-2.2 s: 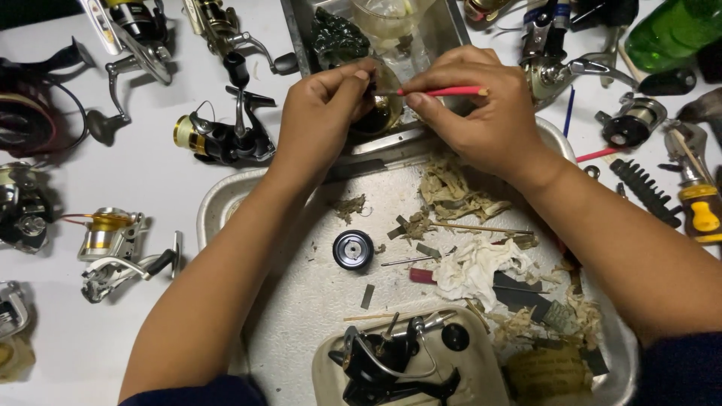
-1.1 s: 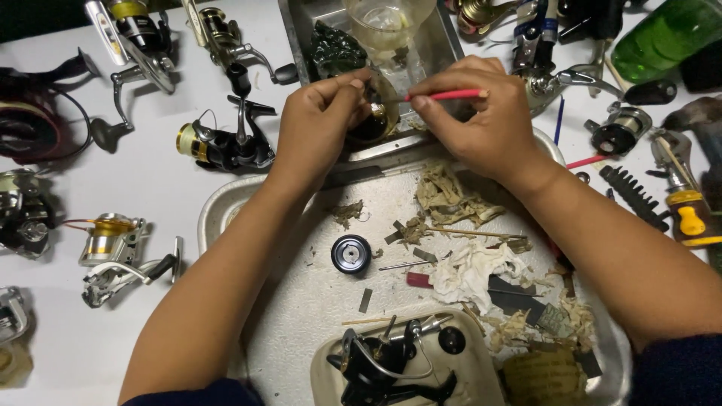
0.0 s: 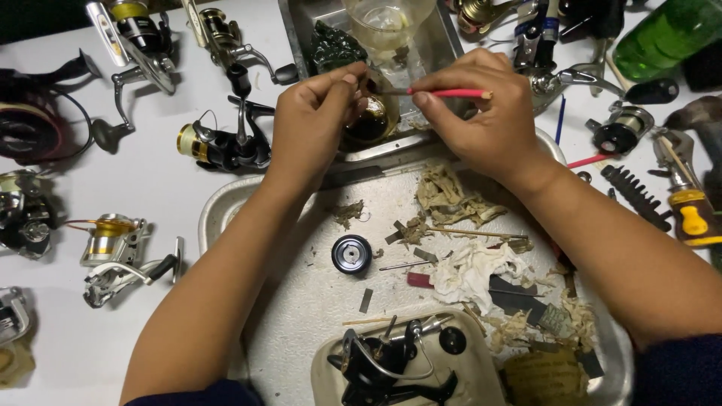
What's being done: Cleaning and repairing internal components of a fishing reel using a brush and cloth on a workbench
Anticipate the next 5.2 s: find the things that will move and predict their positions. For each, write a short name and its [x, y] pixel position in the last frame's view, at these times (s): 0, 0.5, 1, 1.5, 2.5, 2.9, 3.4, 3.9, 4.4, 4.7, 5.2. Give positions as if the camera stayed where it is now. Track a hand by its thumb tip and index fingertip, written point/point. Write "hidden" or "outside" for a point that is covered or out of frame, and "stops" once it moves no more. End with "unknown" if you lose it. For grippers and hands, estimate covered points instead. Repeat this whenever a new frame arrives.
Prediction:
red-handled paintbrush: [434, 92] [456, 66] [448, 83] [440, 110] [433, 132] [433, 132] hidden hidden hidden hidden hidden
stained crumpled tissue: [455, 198] [455, 198] [455, 198] [455, 198] [442, 193] [442, 169] [421, 107] [424, 107] [412, 117] [422, 110] [413, 105]
left hand: [353, 80]/[364, 64] [368, 95]/[368, 72] [378, 85]/[380, 68] [381, 72]/[385, 55] [380, 90]/[381, 74] [379, 74]/[379, 60] [417, 102]/[416, 85] [425, 116]/[423, 113] [403, 101]/[414, 85] [430, 122]/[423, 82] [414, 100]/[399, 61]
right hand: [416, 97]/[416, 86] [438, 68]/[447, 61] [432, 75]/[441, 75] [448, 103]/[444, 96] [444, 193]/[456, 178] [466, 133]/[456, 132] [430, 100]/[425, 85] [440, 99]/[432, 83] [418, 109]/[420, 92] [425, 104]/[431, 95] [430, 105]/[425, 91]

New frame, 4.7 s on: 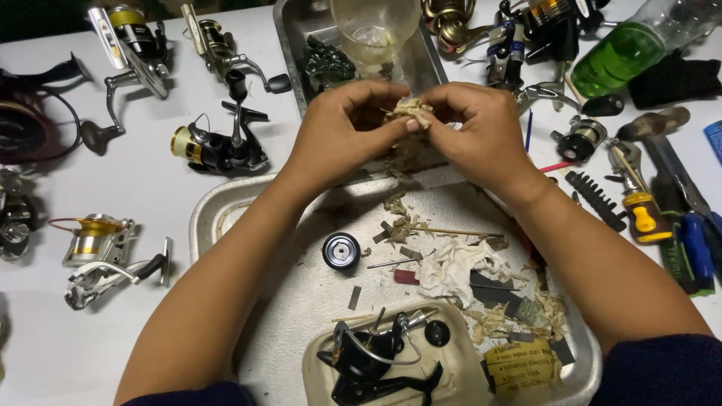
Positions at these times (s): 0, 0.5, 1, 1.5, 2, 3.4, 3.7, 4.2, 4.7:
stained crumpled tissue: [408, 117] [400, 113] [407, 111] [412, 126] [415, 128] [406, 139] [406, 137] [411, 137] [411, 143]
left hand: [415, 127]/[410, 92] [401, 108]/[388, 73] [396, 117]/[392, 108] [405, 115]/[404, 112] [410, 118]/[409, 104] [405, 110]/[404, 97] [402, 114]/[403, 117] [401, 121]/[396, 125] [406, 122]/[407, 114]
right hand: [411, 113]/[415, 105] [415, 113]/[410, 101] [414, 111]/[417, 108] [415, 118]/[415, 79] [414, 107]/[416, 105] [415, 110]/[405, 87] [416, 114]/[413, 100] [412, 120]/[408, 116] [407, 126]/[402, 126]

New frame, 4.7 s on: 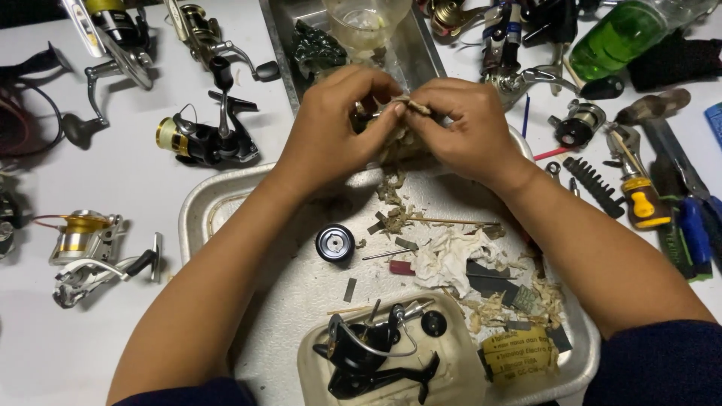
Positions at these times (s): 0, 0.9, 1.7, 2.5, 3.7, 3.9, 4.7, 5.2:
left hand: [398, 109]/[399, 100] [394, 113]/[393, 109] [391, 116]/[389, 119] [395, 109]/[393, 111] [391, 109]/[384, 113] [391, 104]/[382, 109] [398, 118]/[399, 111] [401, 124]/[405, 121]
right hand: [399, 113]/[394, 113] [407, 109]/[406, 122] [402, 120]/[399, 122] [395, 128]/[398, 141] [400, 117]/[396, 131] [406, 116]/[401, 105] [407, 101]/[412, 107] [405, 107]/[404, 107]

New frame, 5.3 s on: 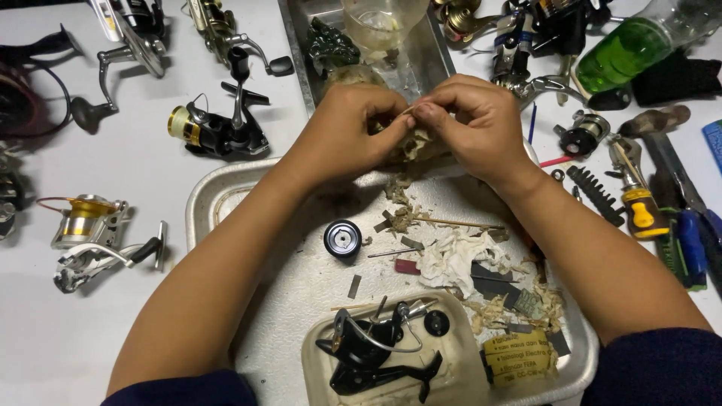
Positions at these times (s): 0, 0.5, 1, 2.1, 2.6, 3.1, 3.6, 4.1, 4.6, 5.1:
stained crumpled tissue: [417, 138] [420, 121] [420, 129] [411, 128] [406, 123] [401, 108] [408, 110] [429, 109] [422, 197] [411, 198]
left hand: [410, 120]/[407, 134] [409, 127]/[409, 93] [413, 112]/[418, 96] [416, 119]/[417, 83] [401, 86]/[407, 99] [400, 88]/[393, 60] [399, 89]/[398, 59] [383, 53]/[392, 25] [380, 53]/[393, 23] [434, 137]/[456, 78]
right hand: [418, 109]/[416, 109] [432, 91]/[426, 92] [432, 92]/[423, 77] [428, 99]/[418, 88] [418, 105]/[429, 88] [407, 115]/[414, 84] [450, 74]/[439, 82] [452, 96]/[451, 101] [469, 166]/[464, 166] [424, 209]/[430, 193]

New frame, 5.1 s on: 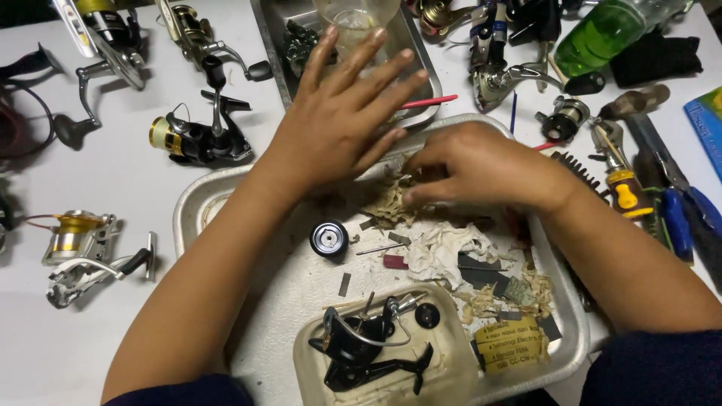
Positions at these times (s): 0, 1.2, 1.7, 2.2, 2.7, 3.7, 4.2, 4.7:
stained crumpled tissue: [393, 194] [394, 189] [389, 195] [387, 159] [376, 185] [417, 94] [376, 129] [375, 127]
left hand: [408, 132]/[425, 73] [389, 220]/[379, 221] [391, 239]/[371, 227] [399, 216]/[411, 210] [389, 240]/[445, 209] [399, 277]/[454, 224] [408, 284]/[465, 224] [409, 275]/[465, 215]
right hand: [406, 204]/[412, 188] [394, 183]/[379, 175] [392, 196]/[380, 174] [400, 153]/[388, 150] [386, 189]/[377, 176] [434, 103]/[430, 73] [398, 154]/[380, 133] [402, 158]/[383, 132]

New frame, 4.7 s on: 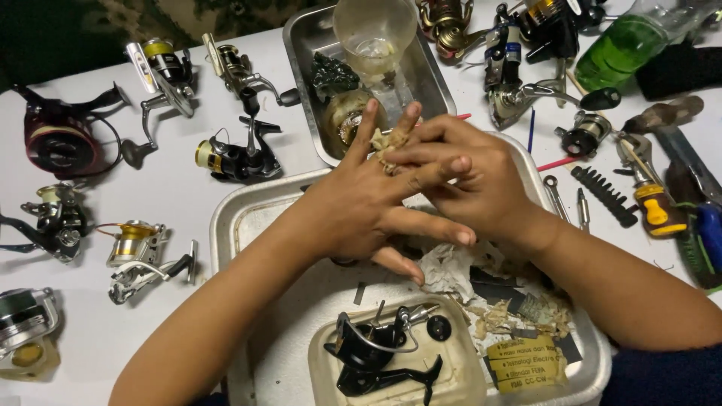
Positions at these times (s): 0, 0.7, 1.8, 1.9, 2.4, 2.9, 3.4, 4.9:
stained crumpled tissue: [387, 148] [437, 182] [398, 135] [406, 128] [443, 82] [416, 145] [415, 173] [405, 126]
left hand: [422, 286]/[475, 230] [380, 284]/[434, 229] [427, 274]/[460, 183] [424, 275]/[460, 191] [286, 207]/[270, 69] [386, 226]/[379, 86] [415, 246]/[408, 105] [300, 120]/[323, 53]
right hand: [413, 176]/[394, 153] [449, 174]/[430, 174] [412, 188]/[397, 147] [415, 156]/[411, 126] [463, 99]/[462, 76] [421, 140]/[410, 131] [429, 150]/[409, 130] [404, 161]/[392, 140]

